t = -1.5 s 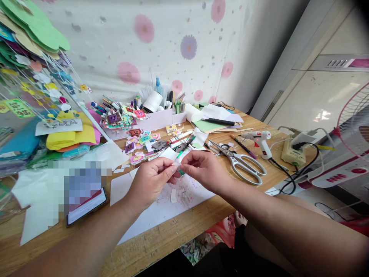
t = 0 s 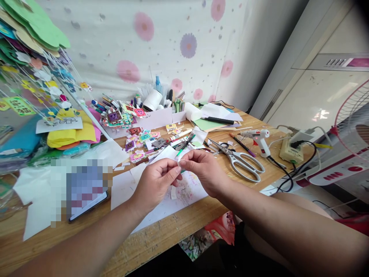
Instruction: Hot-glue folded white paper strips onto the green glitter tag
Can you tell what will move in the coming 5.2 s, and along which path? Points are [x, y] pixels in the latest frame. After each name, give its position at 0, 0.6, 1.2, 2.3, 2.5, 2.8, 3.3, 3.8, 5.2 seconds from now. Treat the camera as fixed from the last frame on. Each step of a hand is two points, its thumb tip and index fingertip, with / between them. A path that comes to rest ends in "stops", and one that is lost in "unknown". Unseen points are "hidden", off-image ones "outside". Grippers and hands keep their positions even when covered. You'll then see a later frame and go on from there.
large white-handled scissors: [234, 158] [234, 154] [234, 152] [274, 190] [270, 188] [270, 186] [243, 164] hidden hidden
folded white paper strip: [179, 163] [174, 158] [168, 153] [219, 132] [218, 132] [219, 132] [199, 167] [173, 180] [218, 163]
left hand: [181, 168]/[182, 171] [177, 162]/[175, 171] [171, 157]/[169, 166] [227, 146]/[225, 154] [226, 145]/[224, 154] [228, 145]/[225, 154] [202, 168]/[195, 176] [173, 182]/[165, 187] [219, 166]/[212, 169]
right hand: [178, 162]/[184, 165] [209, 153]/[209, 153] [240, 159]/[238, 148] [262, 202]/[237, 190] [260, 199]/[239, 192] [257, 193]/[239, 188] [249, 170]/[243, 161] unknown

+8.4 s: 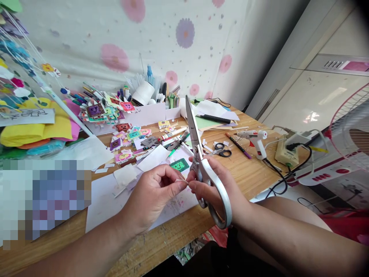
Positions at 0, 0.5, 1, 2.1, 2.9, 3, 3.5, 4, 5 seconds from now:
large white-handled scissors: [204, 164] [206, 164] [204, 167] [197, 206] [289, 198] [293, 197] [231, 160] [223, 164] [229, 171]
folded white paper strip: [184, 182] [188, 184] [190, 186] [163, 158] [222, 137] [225, 137] [173, 166] [156, 191] [171, 184]
left hand: [188, 181]/[180, 185] [186, 182]/[176, 183] [189, 182]/[186, 188] [164, 159]/[161, 161] [225, 139]/[213, 141] [227, 139]/[216, 141] [176, 166]/[170, 168] [159, 193]/[155, 200] [161, 191]/[158, 203]
right hand: [185, 187]/[191, 163] [192, 186]/[196, 162] [191, 190]/[195, 164] [188, 224]/[184, 206] [272, 210]/[240, 205] [273, 198]/[246, 199] [232, 166]/[229, 157] [224, 165]/[221, 161] [173, 187]/[174, 181]

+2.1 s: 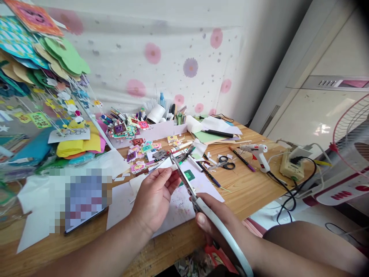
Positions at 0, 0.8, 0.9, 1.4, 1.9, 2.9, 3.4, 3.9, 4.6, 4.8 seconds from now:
large white-handled scissors: [200, 205] [269, 196] [272, 196] [232, 171] [227, 174] [237, 171] stops
folded white paper strip: [174, 167] [219, 150] [221, 150] [181, 174] [167, 196] [179, 191] [210, 174] [219, 173] [213, 176] [210, 177]
left hand: [175, 168]/[172, 169] [222, 152]/[213, 153] [224, 152]/[216, 153] [183, 174]/[179, 176] [169, 198]/[166, 205] [170, 198]/[168, 209] [162, 194]/[159, 195] [187, 185]/[185, 169] [189, 186]/[187, 174] [188, 185]/[187, 173]
right hand: [193, 219]/[191, 210] [255, 205]/[238, 208] [259, 198]/[243, 204] [235, 178]/[232, 169] [227, 176]/[224, 172] [181, 194]/[181, 189] [209, 176]/[211, 174] [220, 176]/[220, 173] [215, 180]/[214, 174] [211, 180]/[211, 175]

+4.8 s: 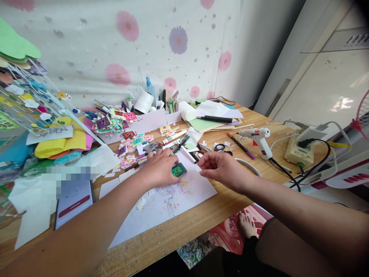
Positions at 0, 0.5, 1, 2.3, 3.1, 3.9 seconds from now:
green glitter tag: [179, 170] [158, 169] [161, 173] [166, 178] [168, 186] [168, 184]
folded white paper strip: [199, 170] [176, 172] [167, 177] [174, 174] [169, 184] [166, 182]
left hand: [179, 178]/[178, 165] [163, 179]/[157, 161] [168, 182]/[159, 167] [172, 188]/[160, 168] [161, 187]/[162, 185] [157, 188]/[158, 184]
right hand: [200, 174]/[200, 168] [179, 176]/[180, 178] [173, 177]/[170, 179] [178, 178]/[170, 162] [179, 183]/[169, 178] [175, 189]/[159, 181]

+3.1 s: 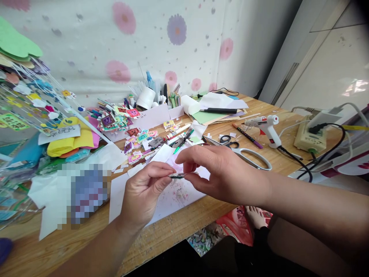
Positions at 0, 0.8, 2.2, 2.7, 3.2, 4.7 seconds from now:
green glitter tag: [177, 176] [176, 175] [171, 174] [167, 176] [166, 177] [170, 175]
folded white paper strip: [178, 174] [175, 172] [168, 171] [167, 171] [166, 172] [171, 170]
left hand: [170, 177]/[171, 175] [166, 178]/[168, 174] [160, 180]/[161, 176] [159, 180]/[160, 177] [159, 180]/[159, 177] [165, 180]/[167, 177]
right hand: [188, 172]/[178, 167] [185, 177]/[169, 169] [183, 174]/[179, 173] [177, 173]/[174, 177] [179, 172]/[175, 177] [179, 176]/[179, 178]

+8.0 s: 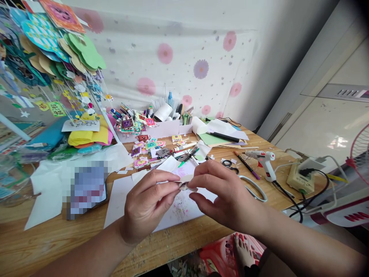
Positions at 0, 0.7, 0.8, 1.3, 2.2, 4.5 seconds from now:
green glitter tag: [184, 185] [187, 186] [187, 186] [189, 187] [197, 213] [184, 210]
folded white paper strip: [186, 179] [188, 180] [187, 180] [190, 183] [193, 190] [184, 190]
white hot glue gun: [264, 159] [264, 159] [264, 159] [264, 159] [264, 159] [235, 196]
left hand: [174, 189]/[180, 191] [177, 191]/[184, 190] [177, 190]/[184, 190] [180, 189]/[185, 190] [188, 196]/[187, 198] [183, 193]/[178, 193]
right hand: [194, 195]/[189, 189] [197, 184]/[195, 190] [196, 184]/[193, 188] [196, 187]/[195, 185] [197, 188]/[194, 191] [227, 217]/[240, 220]

